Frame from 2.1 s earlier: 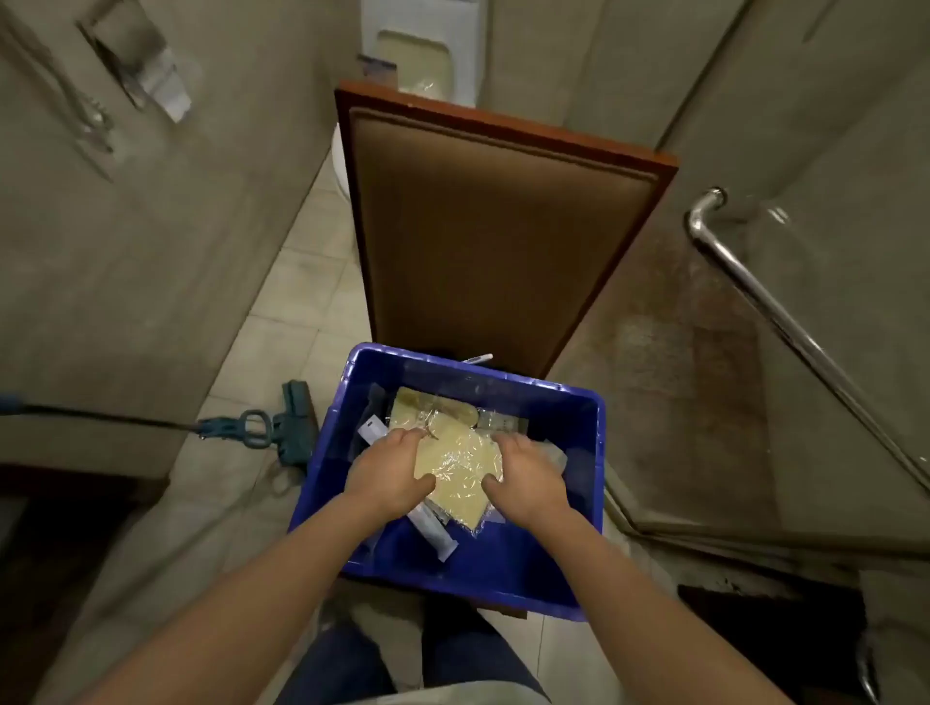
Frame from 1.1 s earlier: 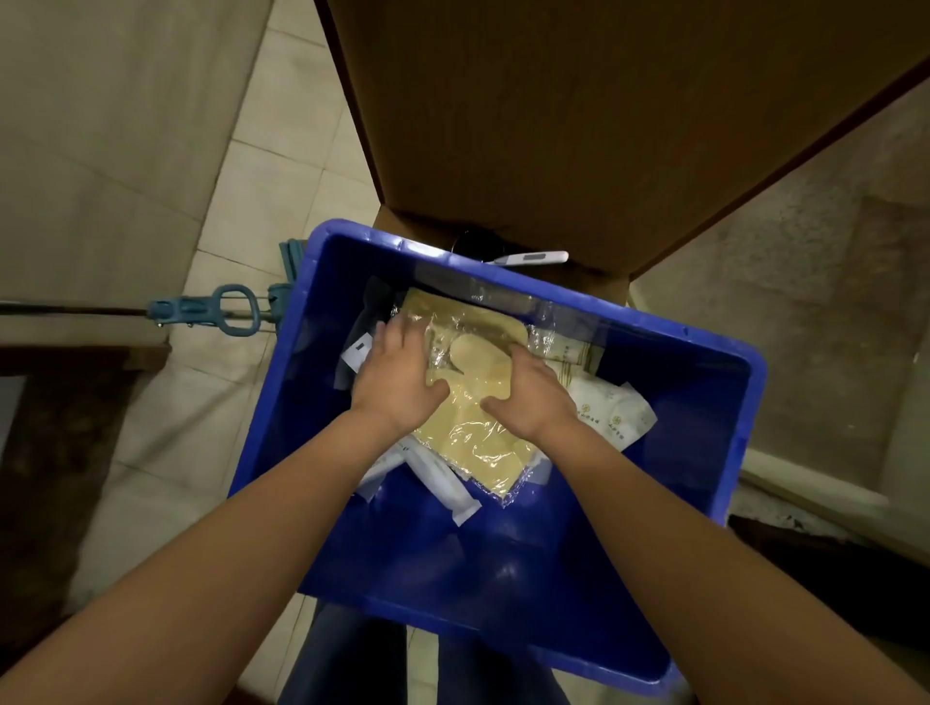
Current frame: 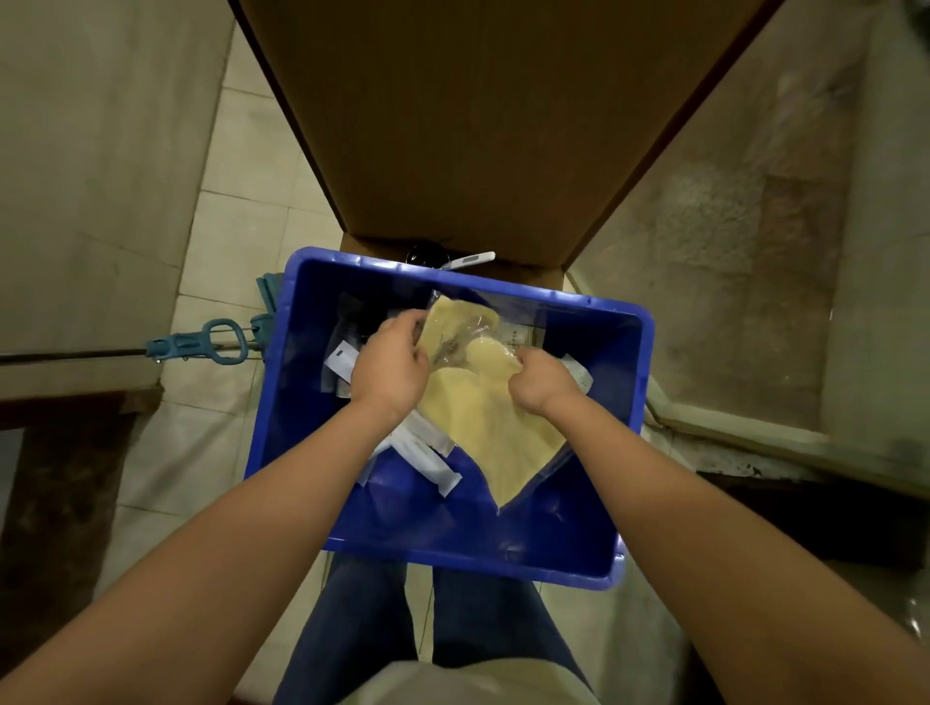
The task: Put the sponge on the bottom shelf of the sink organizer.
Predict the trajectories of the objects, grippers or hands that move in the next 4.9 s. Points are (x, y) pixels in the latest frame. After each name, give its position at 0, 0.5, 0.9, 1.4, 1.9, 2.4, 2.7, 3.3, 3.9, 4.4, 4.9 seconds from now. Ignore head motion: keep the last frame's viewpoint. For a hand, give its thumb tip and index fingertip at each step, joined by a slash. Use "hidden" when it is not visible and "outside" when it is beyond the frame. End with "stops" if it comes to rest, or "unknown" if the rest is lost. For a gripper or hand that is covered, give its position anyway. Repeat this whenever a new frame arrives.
yellow sponge mitts in clear wrap: (484, 407) (498, 421) (512, 422) (519, 474) (617, 627) outside outside outside outside outside outside
left hand: (420, 347)/(427, 310) (473, 388)/(490, 378) (502, 423)/(525, 427) (498, 449)/(480, 395) (561, 553)/(513, 418) outside outside outside outside outside outside
right hand: (521, 377)/(510, 368) (547, 390)/(531, 382) (540, 408)/(537, 384) (568, 520)/(566, 474) outside outside outside outside outside outside outside

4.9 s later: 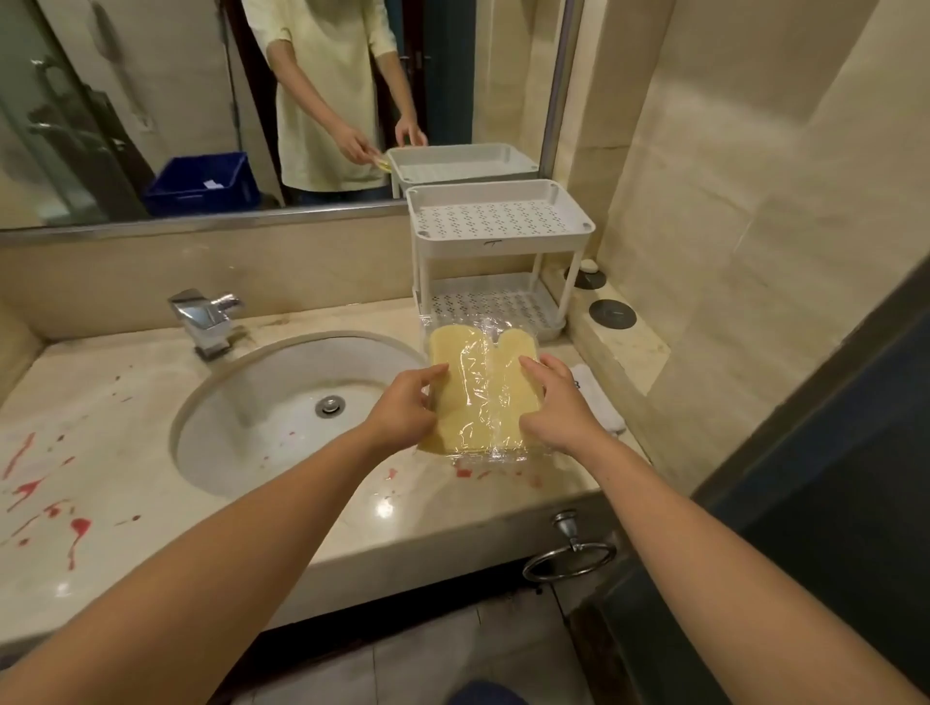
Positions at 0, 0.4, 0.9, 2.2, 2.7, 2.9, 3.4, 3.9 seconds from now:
yellow sponge mitts in clear wrap: (480, 390) (494, 353) (482, 311) (460, 307) stops
left hand: (422, 418)/(443, 365) (450, 370)/(463, 338) (453, 326)/(455, 301) (447, 337)/(429, 318) (448, 343)/(437, 316) (454, 332)/(446, 304) (464, 334)/(446, 307) (400, 379)/(372, 356)
right hand: (529, 422)/(523, 356) (530, 376)/(525, 330) (511, 324)/(501, 290) (479, 336)/(474, 307) (480, 329)/(476, 306) (483, 326)/(480, 301) (490, 337)/(488, 297) (433, 377)/(417, 334)

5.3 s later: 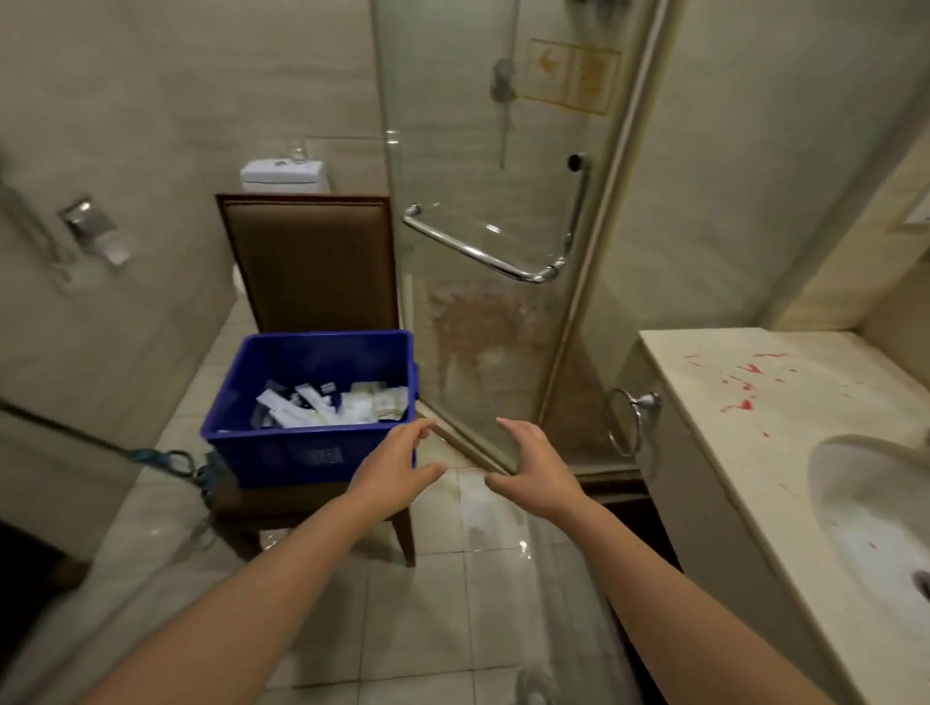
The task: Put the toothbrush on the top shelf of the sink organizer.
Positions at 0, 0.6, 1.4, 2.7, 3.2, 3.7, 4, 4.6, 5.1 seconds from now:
toothbrush in white wrapper: (295, 419) (295, 419) (295, 419) (295, 419) (304, 426) (303, 414) (304, 394) (316, 344) (353, 344)
toothbrush in white wrapper: (318, 404) (318, 404) (318, 404) (318, 404) (324, 408) (330, 406) (336, 385) (363, 340) (410, 343)
left hand: (446, 461)/(435, 414) (351, 398)/(335, 370) (310, 377)/(287, 362) (293, 413)/(270, 405) (291, 420)/(276, 420) (295, 409)/(294, 409) (294, 386)/(297, 389) (320, 324)/(325, 331) (383, 325)/(376, 332)
right hand: (484, 474)/(496, 414) (382, 392)/(383, 347) (343, 367)/(336, 336) (320, 404)/(329, 391) (323, 410)/(326, 395) (329, 401)/(328, 400) (335, 383)/(331, 381) (354, 334)/(352, 334) (408, 337)/(399, 340)

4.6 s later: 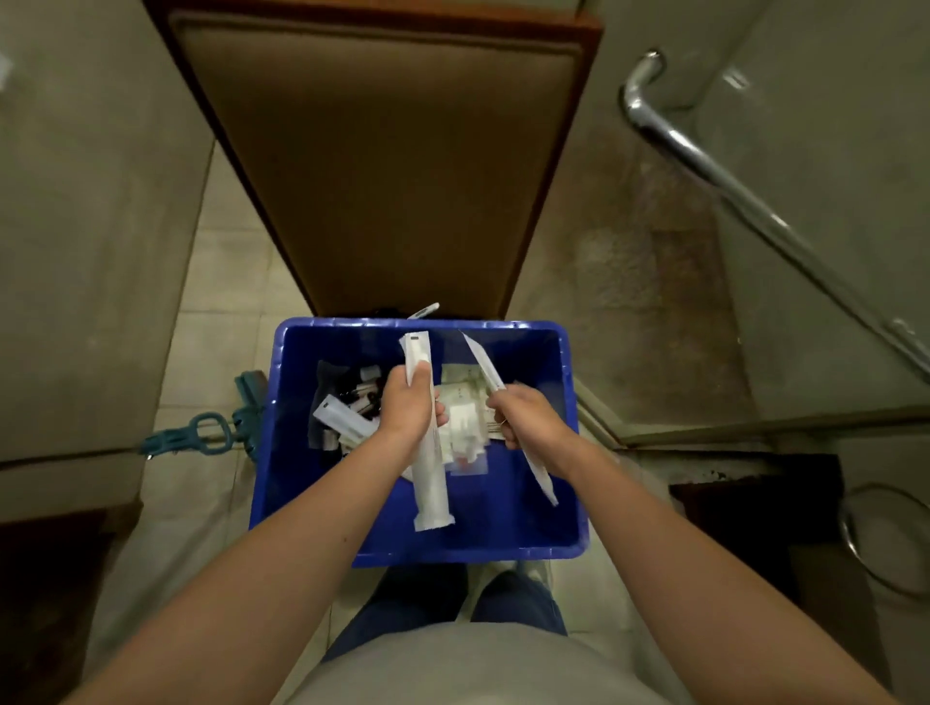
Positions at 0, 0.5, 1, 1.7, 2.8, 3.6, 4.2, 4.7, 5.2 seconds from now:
toothbrush in white wrapper: (426, 433) (511, 471) (643, 611) outside outside hidden hidden hidden hidden
toothbrush in white wrapper: (510, 419) (621, 471) outside outside outside hidden hidden outside hidden
left hand: (419, 362)/(428, 372) (556, 406)/(545, 425) (687, 573)/(670, 581) outside outside unknown
right hand: (491, 401)/(489, 407) (622, 465)/(595, 454) (770, 696)/(735, 679) outside outside unknown

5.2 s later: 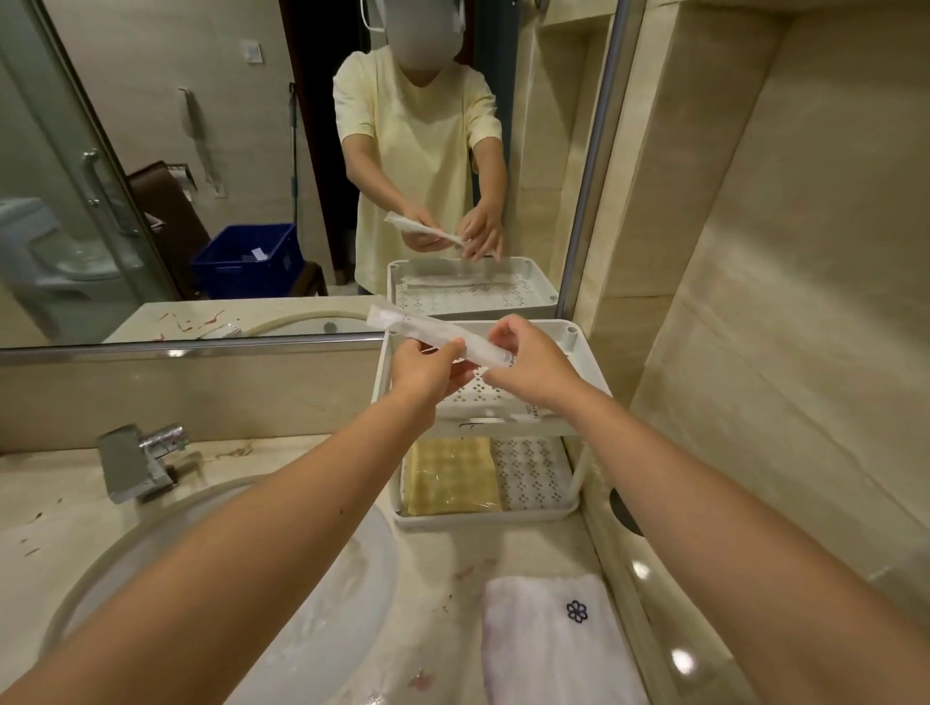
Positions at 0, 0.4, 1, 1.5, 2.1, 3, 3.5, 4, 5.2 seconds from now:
toothbrush in white wrapper: (440, 334) (469, 385) (474, 409) hidden hidden hidden hidden hidden hidden
left hand: (461, 348)/(452, 343) (442, 351)/(406, 306) (461, 393)/(462, 383) (352, 415)/(334, 376) outside unknown
right hand: (486, 376)/(485, 343) (530, 393)/(509, 384) (503, 402)/(490, 406) (379, 413)/(370, 372) (29, 619)/(12, 558) unknown

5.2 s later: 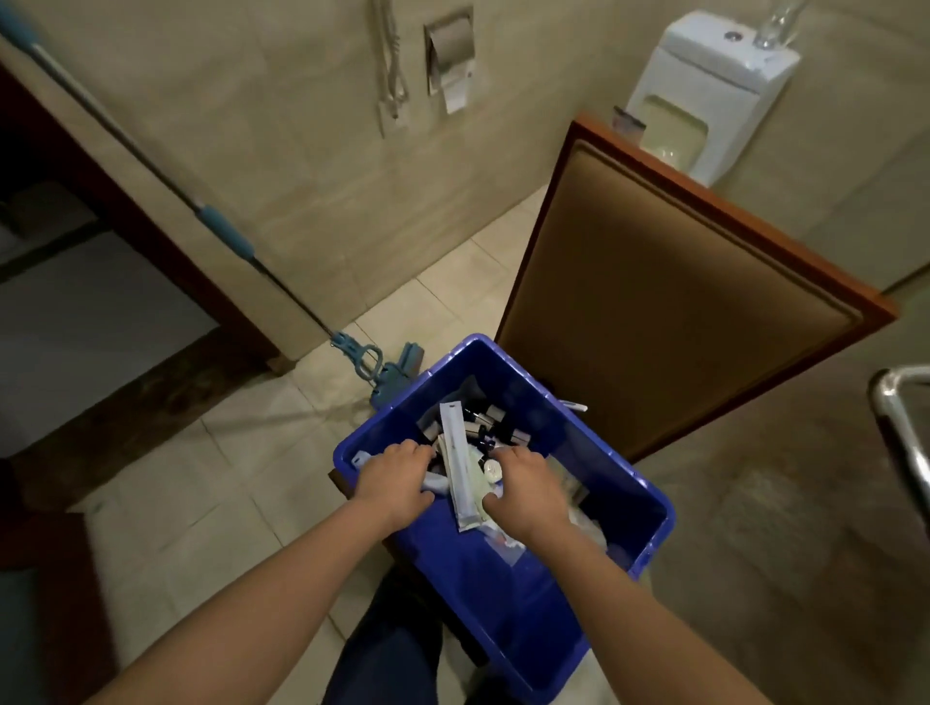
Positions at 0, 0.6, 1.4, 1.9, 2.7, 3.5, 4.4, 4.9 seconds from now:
toothbrush in white wrapper: (461, 465) (454, 442) (472, 458) (521, 452) (681, 655) hidden hidden hidden
toothbrush in white wrapper: (401, 472) (396, 473) (396, 479) (445, 455) (550, 582) outside hidden hidden
left hand: (432, 488)/(434, 447) (420, 475)/(424, 456) (419, 481)/(421, 471) (448, 458)/(448, 450) (549, 620)/(579, 633) outside unknown
right hand: (487, 491)/(489, 449) (453, 478)/(471, 462) (469, 471)/(473, 473) (517, 457)/(515, 452) (641, 703)/(668, 698) unknown

